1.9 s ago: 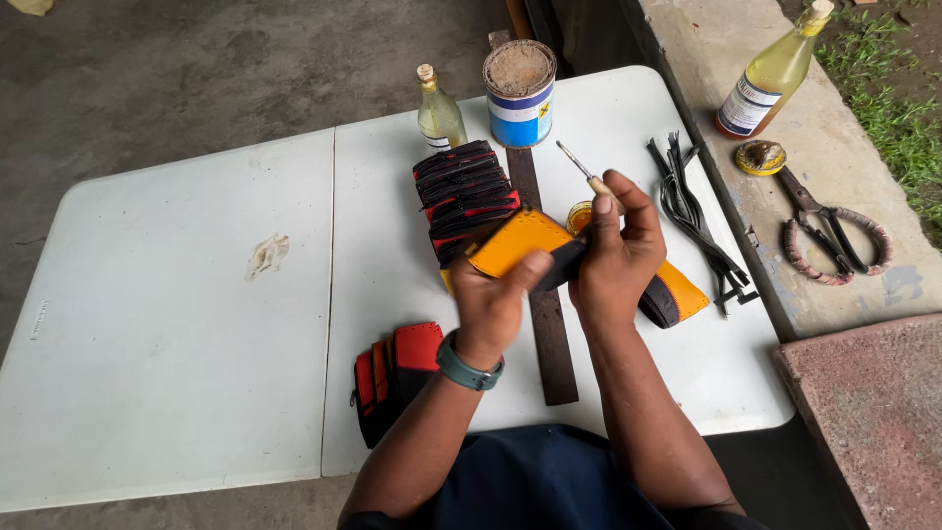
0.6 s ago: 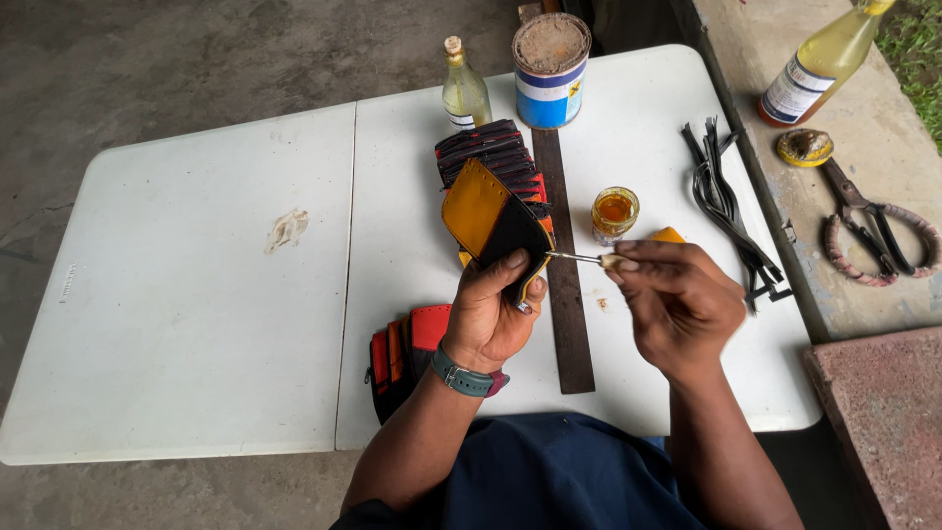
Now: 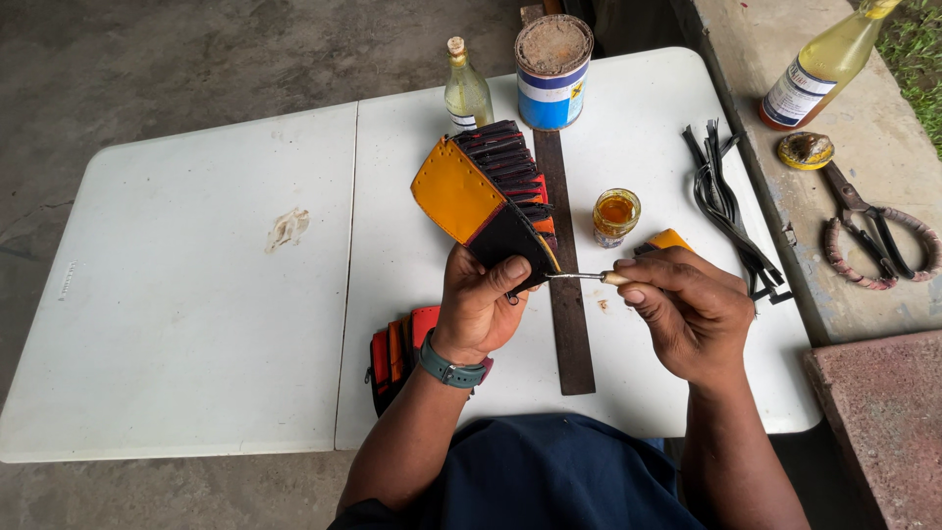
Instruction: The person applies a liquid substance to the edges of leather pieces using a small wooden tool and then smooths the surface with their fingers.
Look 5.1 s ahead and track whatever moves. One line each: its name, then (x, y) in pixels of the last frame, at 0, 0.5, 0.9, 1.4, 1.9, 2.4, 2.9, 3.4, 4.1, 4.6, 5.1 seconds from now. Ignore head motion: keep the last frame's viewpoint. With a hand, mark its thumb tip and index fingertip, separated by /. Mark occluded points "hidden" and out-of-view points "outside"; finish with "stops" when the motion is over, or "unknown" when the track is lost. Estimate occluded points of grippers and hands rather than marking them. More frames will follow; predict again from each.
small wooden-handled applicator tool: (601, 277) (607, 292) (610, 292) (594, 290) (725, 271) (709, 240) (669, 207) (662, 214) (609, 173) (459, 301) (438, 315)
yellow and black leather piece: (483, 215) (478, 219) (475, 222) (487, 228) (525, 274) (504, 261) stops
red and black leather piece: (425, 333) (425, 333) (425, 333) (425, 333) (425, 333) (425, 333) (415, 356) (423, 358) (410, 364) (425, 375) (413, 438)
left hand: (522, 264)/(520, 224) (518, 266)/(514, 227) (519, 265)/(517, 224) (532, 273)/(527, 228) (507, 272)/(505, 255) (429, 336)/(402, 305) (420, 344)/(435, 323) (453, 340)/(446, 332) (452, 367)/(450, 324) (472, 382)/(473, 362) (478, 466)/(501, 434)
right hand: (621, 289)/(623, 269) (627, 301)/(638, 290) (639, 300)/(633, 279) (631, 274)/(614, 286) (768, 266)/(735, 275) (751, 239)/(719, 253) (705, 209)/(692, 218) (687, 212)/(679, 222) (626, 174)/(630, 177) (478, 298)/(467, 310) (458, 307)/(450, 320)

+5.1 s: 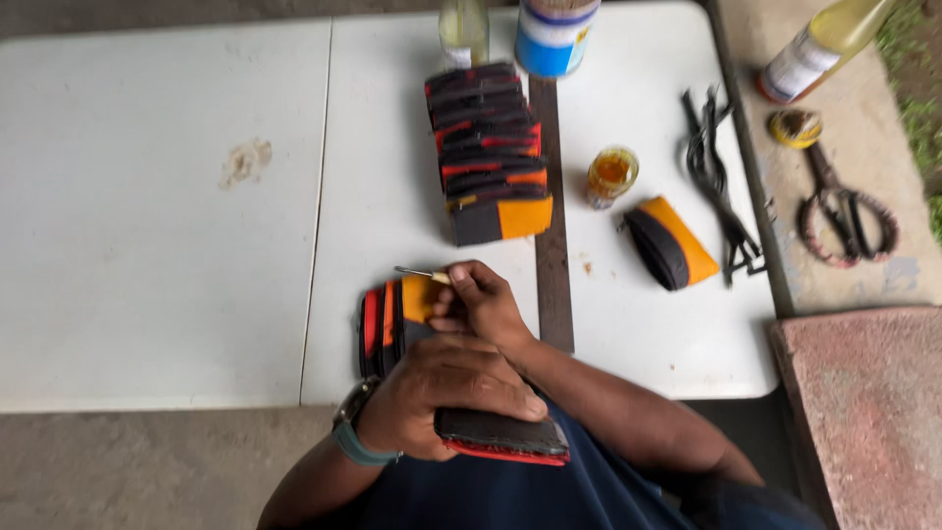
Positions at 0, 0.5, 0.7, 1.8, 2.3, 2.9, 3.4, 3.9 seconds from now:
small wooden-handled applicator tool: (434, 275) (657, 156) (624, 166) (634, 254) (659, 255) (649, 279) (641, 172) (700, 171)
red and black leather piece: (502, 436) (494, 346) (497, 345) (615, 322) (634, 303) (643, 293) (566, 300) (542, 232)
left hand: (498, 443)/(526, 411) (481, 337)/(484, 318) (481, 333)/(485, 319) (551, 276)/(556, 252) (555, 285)/(555, 267) (556, 282)/(555, 265) (538, 309)/(535, 301) (507, 265)/(511, 246)
right hand: (457, 269)/(446, 282) (645, 147)/(666, 141) (614, 159)/(630, 150) (659, 261)/(672, 244) (691, 264)/(699, 255) (697, 282)/(694, 267) (642, 163)/(658, 161) (723, 163)/(736, 154)

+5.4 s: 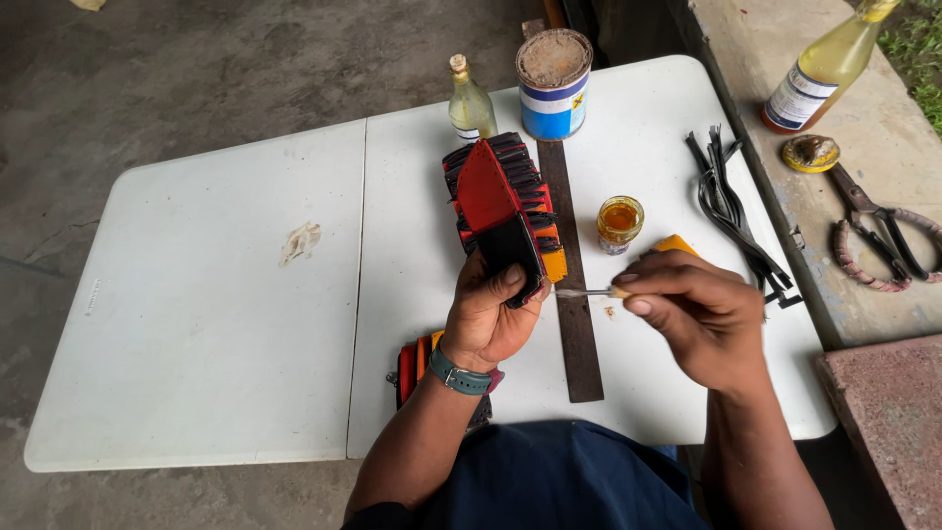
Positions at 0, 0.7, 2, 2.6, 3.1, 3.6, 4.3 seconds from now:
small wooden-handled applicator tool: (609, 291) (586, 301) (691, 278) (646, 264) (644, 201) (621, 195) (722, 152)
red and black leather piece: (499, 221) (511, 227) (517, 244) (501, 271) stops
yellow and black leather piece: (440, 353) (440, 353) (440, 353) (440, 353) (439, 373) (421, 359) (473, 346)
left hand: (516, 271)/(519, 237) (525, 284)/(527, 252) (514, 265)/(529, 241) (495, 264)/(484, 240) (456, 365)/(463, 332) (429, 327)/(436, 309) (494, 344)/(497, 329)
right hand: (622, 302)/(622, 287) (614, 290)/(591, 294) (710, 286)/(709, 277) (670, 270)/(668, 264) (659, 202)/(669, 195) (627, 189)/(631, 185) (759, 159)/(742, 156)

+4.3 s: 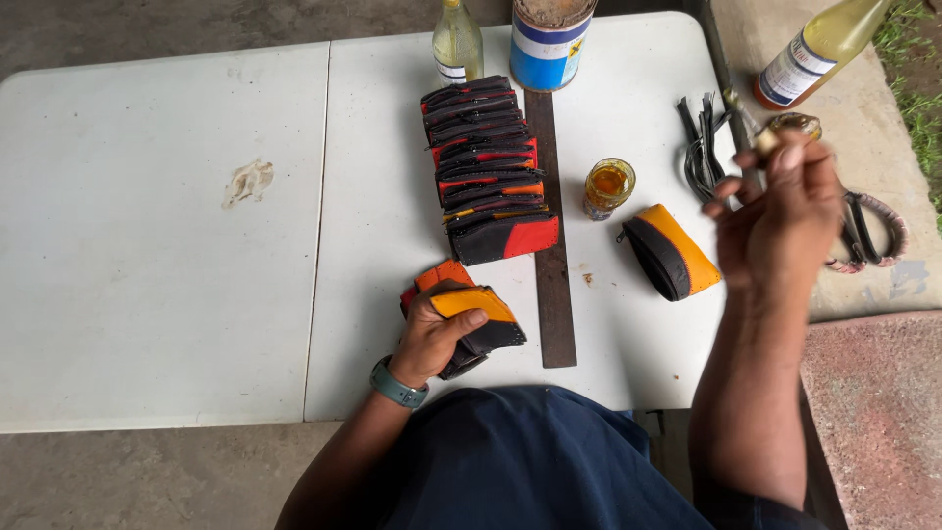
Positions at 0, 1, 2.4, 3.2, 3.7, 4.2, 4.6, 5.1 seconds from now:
small wooden-handled applicator tool: (758, 132) (479, 278) (590, 285) (623, 308) (606, 306) (656, 182) (633, 177) (684, 168)
yellow and black leather piece: (478, 318) (500, 378) (521, 365) (511, 343) (518, 335) (507, 325) (483, 313) (442, 266)
left hand: (484, 314)/(488, 297) (501, 378)/(504, 374) (517, 311)/(524, 280) (515, 330)/(519, 311) (516, 333)/(520, 316) (515, 329)/(514, 317) (482, 320)/(487, 301) (459, 297)/(460, 262)
right hand: (797, 145)/(777, 139) (502, 274)/(478, 268) (602, 296)/(603, 276) (642, 307)/(631, 291) (626, 305)/(614, 291) (659, 181)/(673, 175) (635, 163)/(643, 163) (716, 175)/(725, 165)

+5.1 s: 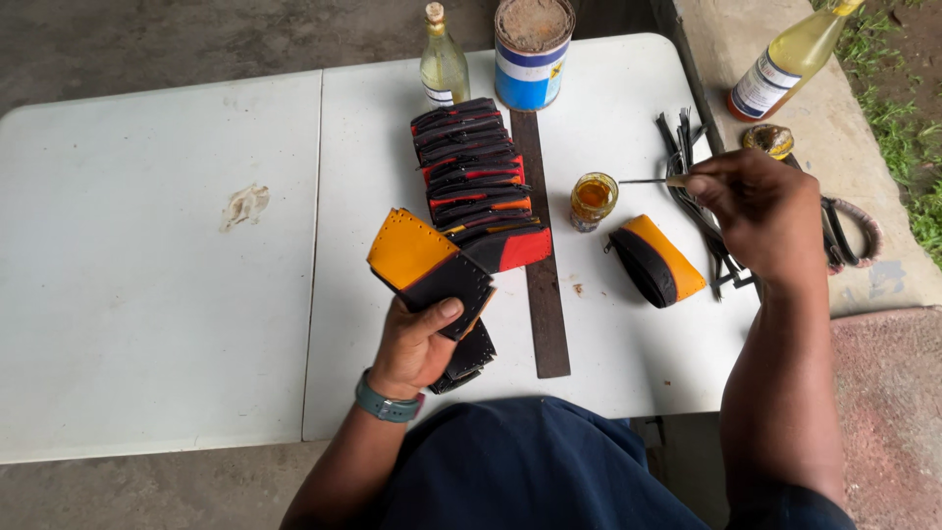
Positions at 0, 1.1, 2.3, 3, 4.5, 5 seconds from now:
small wooden-handled applicator tool: (667, 181) (587, 276) (587, 310) (647, 291) (562, 287) (493, 246)
yellow and black leather piece: (431, 272) (482, 257) (472, 251) (484, 225) (518, 288) (509, 293)
left hand: (454, 308)/(455, 274) (503, 289)/(506, 263) (501, 294)/(507, 250) (501, 258)/(510, 228) (449, 326)/(435, 292) (444, 324)/(434, 289)
right hand: (697, 187)/(705, 177) (605, 290)/(616, 278) (602, 315)/(620, 318) (666, 310)/(677, 297) (565, 281)/(559, 274) (507, 251)/(503, 246)

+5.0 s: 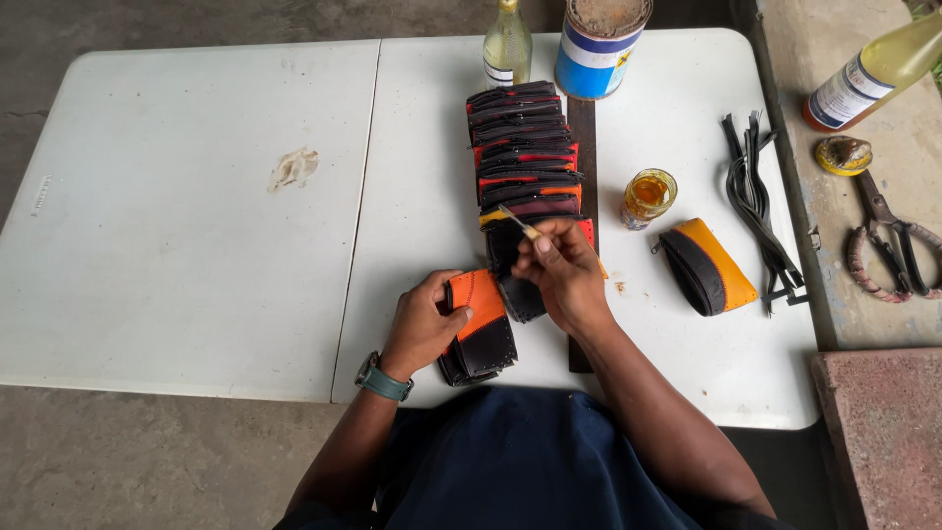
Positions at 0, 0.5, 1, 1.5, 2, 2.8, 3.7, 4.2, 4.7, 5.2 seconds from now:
small wooden-handled applicator tool: (527, 230) (611, 263) (615, 259) (527, 234) (518, 237) (507, 268) (660, 176) (703, 189) (688, 249) (661, 260)
yellow and black leather piece: (539, 280) (553, 282) (553, 252) (545, 259) (540, 261) (563, 249) stops
orange and black leather piece: (481, 319) (484, 330) (484, 330) (479, 325) (461, 358) (403, 324) (524, 251) (531, 276) (595, 307) (609, 324)
left hand: (469, 306)/(462, 270) (522, 292)/(499, 270) (494, 252)/(474, 220) (483, 333)/(462, 282) (458, 329)/(447, 317) (382, 283)/(361, 234) (514, 235)/(516, 205) (514, 253)/(517, 224) (574, 264)/(582, 240) (584, 286)/(597, 267)
right hand: (540, 236)/(537, 231) (626, 273)/(616, 268) (628, 275)/(614, 259) (546, 243)/(531, 232) (536, 247)/(524, 237) (525, 277)/(520, 262) (654, 169)/(670, 163) (713, 182)/(729, 172) (716, 261)/(718, 238) (680, 277)/(686, 264)

